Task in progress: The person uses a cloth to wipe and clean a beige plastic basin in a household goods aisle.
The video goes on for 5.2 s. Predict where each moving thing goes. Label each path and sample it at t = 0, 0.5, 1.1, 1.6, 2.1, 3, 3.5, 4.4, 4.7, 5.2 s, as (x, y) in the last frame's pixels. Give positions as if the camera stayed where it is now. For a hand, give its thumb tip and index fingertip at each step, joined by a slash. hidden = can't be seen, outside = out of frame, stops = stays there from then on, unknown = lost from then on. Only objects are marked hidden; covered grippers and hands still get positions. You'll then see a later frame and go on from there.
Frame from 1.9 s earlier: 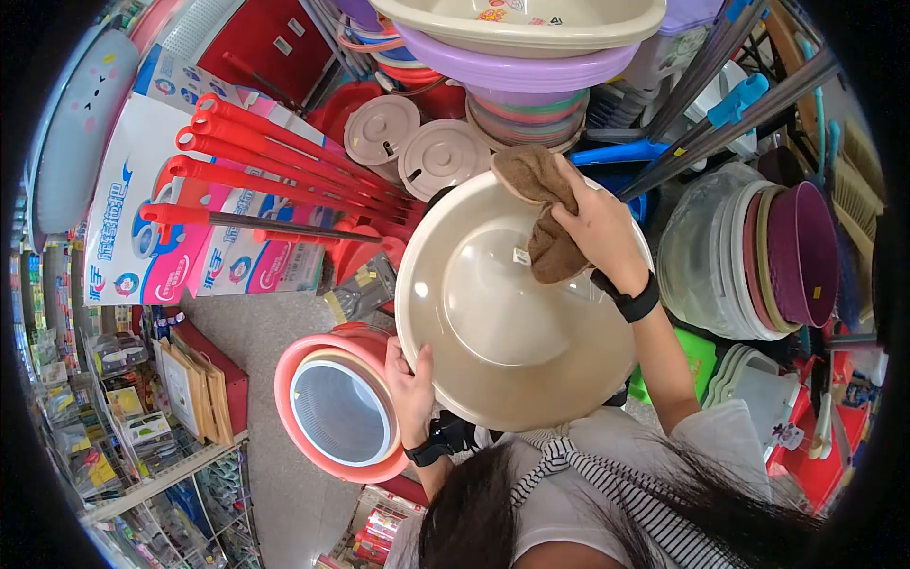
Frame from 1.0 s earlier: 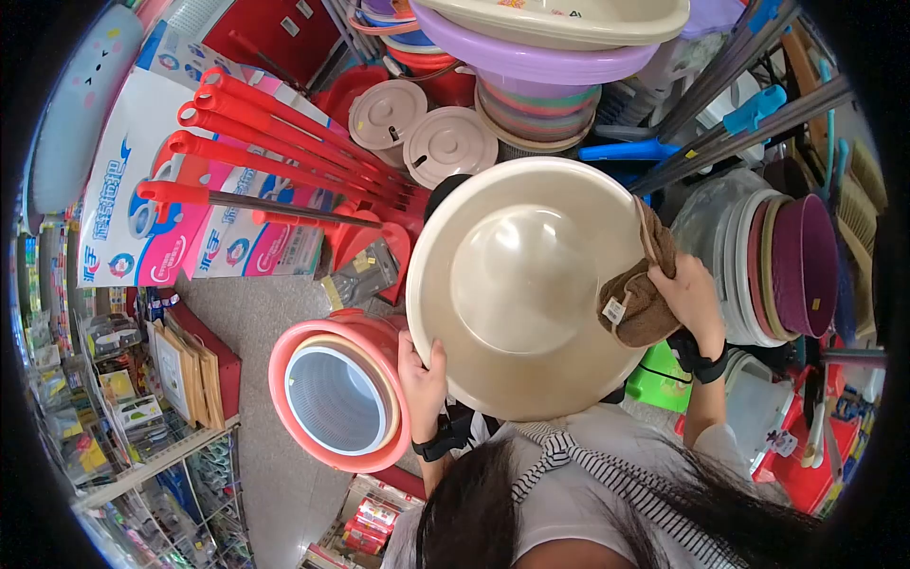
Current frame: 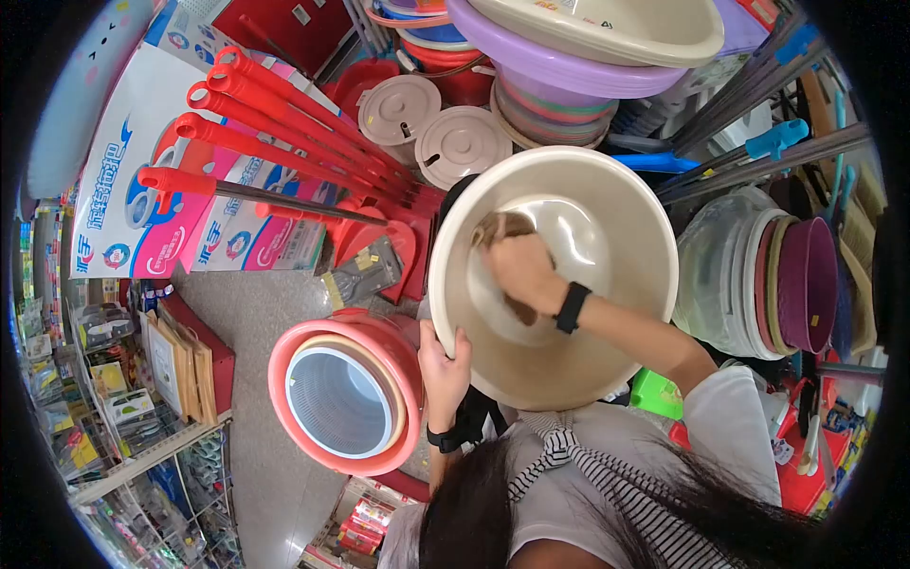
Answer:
brown cloth: (510, 256) (508, 319) (534, 225) (614, 285) (587, 324) (478, 264) (503, 225) (548, 196) (536, 213) (623, 261)
right hand: (487, 245)/(508, 242) (490, 313)/(501, 304) (530, 217)/(514, 202) (597, 263)/(598, 265) (576, 335)/(578, 325) (464, 293)/(485, 233) (500, 236)/(505, 194) (534, 208)/(527, 181) (522, 221)/(517, 207) (595, 251)/(594, 249)

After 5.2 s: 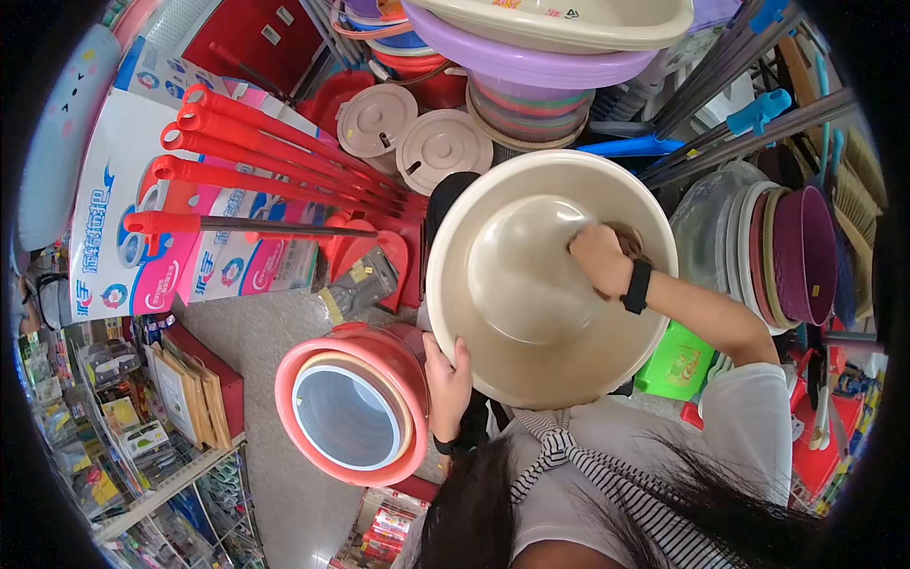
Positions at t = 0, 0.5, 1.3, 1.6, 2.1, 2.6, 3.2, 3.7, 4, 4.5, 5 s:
brown cloth: (614, 252) (524, 340) (480, 267) (509, 347) (522, 356) (507, 266) (517, 299) (547, 225) (613, 281) (490, 313) (465, 273)
left hand: (460, 336)/(448, 331) (458, 333)/(449, 328) (458, 327)/(449, 318) (434, 323)/(437, 303) (431, 310)/(432, 302) (434, 321)/(437, 316) (426, 310)/(430, 312) (425, 321)/(429, 324) (431, 317)/(435, 320) (434, 311)/(435, 316) (436, 307)/(435, 312)
right hand: (585, 244)/(584, 242) (518, 342)/(517, 338) (482, 271)/(471, 242) (501, 364)/(484, 351) (508, 360)/(488, 351) (508, 239)/(498, 213) (486, 312)/(485, 306) (546, 227)/(538, 213) (585, 267)/(588, 268) (497, 314)/(487, 304) (477, 260)/(478, 241)

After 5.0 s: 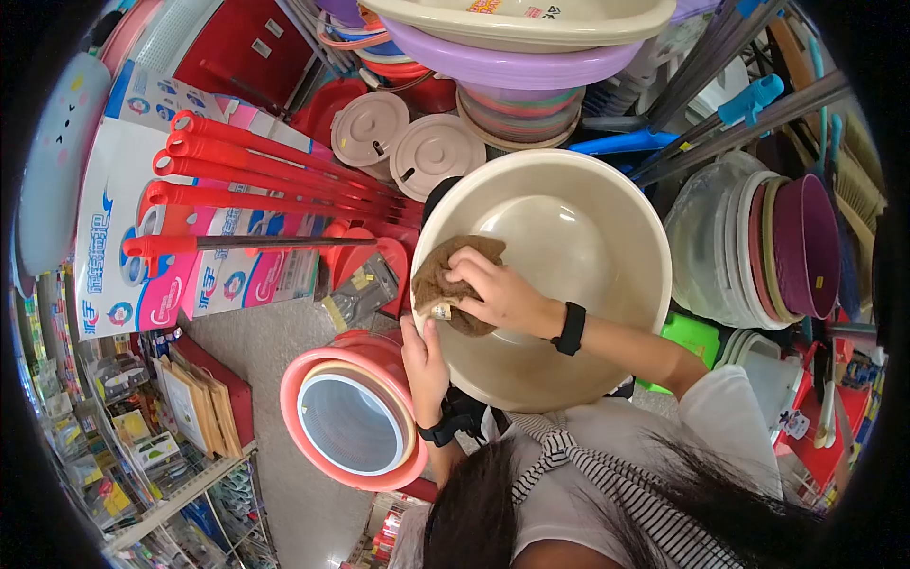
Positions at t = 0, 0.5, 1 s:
brown cloth: (455, 282) (480, 245) (539, 191)
left hand: (429, 315)/(429, 319) (433, 319)/(429, 323) (449, 327)/(435, 322)
right hand: (467, 268)/(467, 249) (480, 242)/(465, 223) (531, 220)/(517, 211)

